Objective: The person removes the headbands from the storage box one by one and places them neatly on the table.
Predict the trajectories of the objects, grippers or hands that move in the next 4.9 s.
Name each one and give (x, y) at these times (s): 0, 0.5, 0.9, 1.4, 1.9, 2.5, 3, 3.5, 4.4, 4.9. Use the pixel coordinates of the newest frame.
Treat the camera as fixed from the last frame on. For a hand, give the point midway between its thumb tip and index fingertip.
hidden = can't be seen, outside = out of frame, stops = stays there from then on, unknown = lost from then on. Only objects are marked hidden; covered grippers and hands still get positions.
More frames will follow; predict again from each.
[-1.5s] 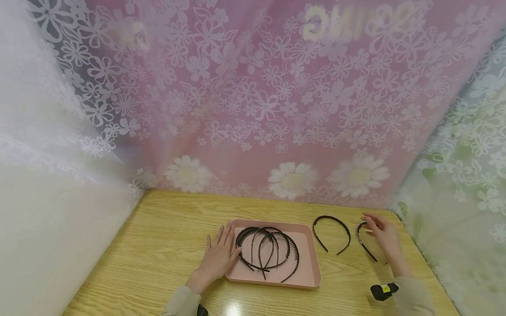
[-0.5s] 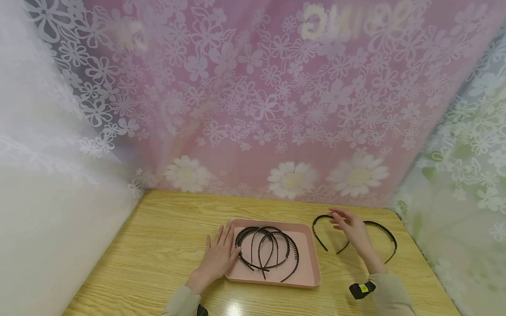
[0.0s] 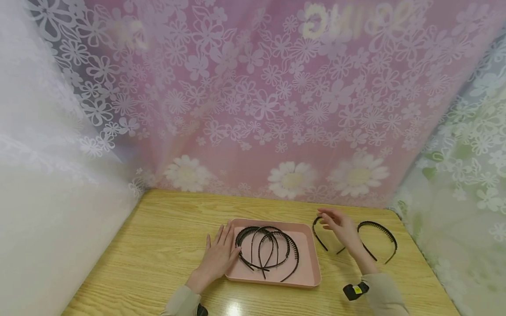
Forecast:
black toothed headband: (279, 255) (279, 255) (279, 255) (279, 255) (279, 255) (278, 254) (278, 254) (278, 253) (286, 238) (291, 236)
right hand: (325, 212) (312, 219) (302, 228) (297, 235) (297, 243) (297, 244) (298, 241) (297, 238) (307, 223) (313, 221)

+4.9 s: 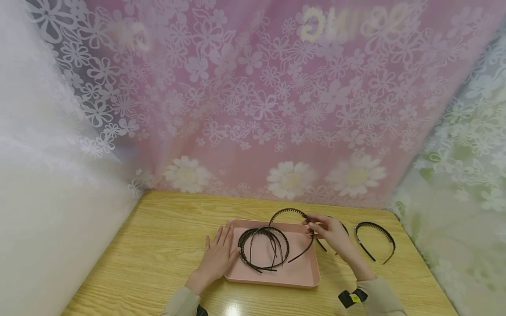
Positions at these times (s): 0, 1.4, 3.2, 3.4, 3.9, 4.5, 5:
black toothed headband: (291, 233) (312, 228) (349, 249) (349, 253) (348, 261) (346, 274) (344, 279)
right hand: (312, 219) (335, 214) (370, 235) (370, 239) (367, 246) (362, 258) (359, 263)

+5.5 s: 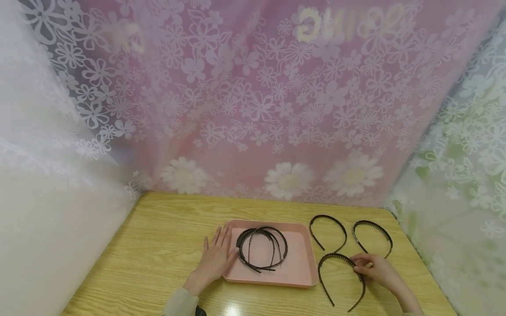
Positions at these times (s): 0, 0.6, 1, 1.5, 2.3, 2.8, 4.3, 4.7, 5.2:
right hand: (356, 263) (356, 247) (352, 235) (340, 229) (313, 228) (301, 231) (288, 242) (285, 247) (288, 240)

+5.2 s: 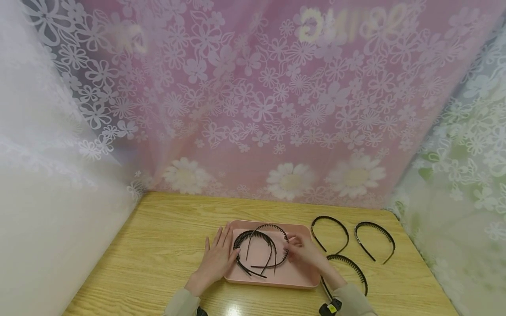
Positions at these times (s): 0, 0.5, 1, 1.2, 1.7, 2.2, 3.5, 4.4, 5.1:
black wavy-toothed headband: (268, 246) (279, 240) (285, 233) (287, 232) (290, 230) (295, 230) (327, 233) (360, 241) (388, 255)
right hand: (290, 241) (297, 226) (305, 219) (308, 217) (312, 215) (316, 215) (349, 218) (381, 227) (405, 240)

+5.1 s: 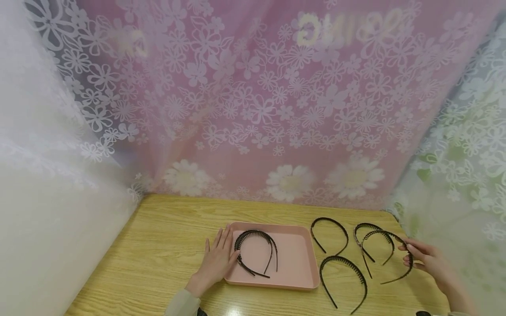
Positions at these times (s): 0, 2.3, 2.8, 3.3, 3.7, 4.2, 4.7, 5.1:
black wavy-toothed headband: (387, 255) hidden hidden (398, 291) stops

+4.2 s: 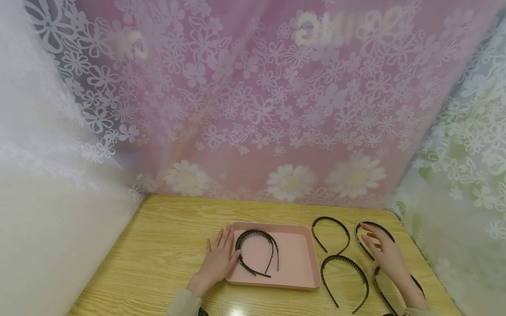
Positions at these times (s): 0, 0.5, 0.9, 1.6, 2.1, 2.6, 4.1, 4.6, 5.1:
right hand: (365, 229) (344, 228) (327, 234) (312, 247) (311, 249) stops

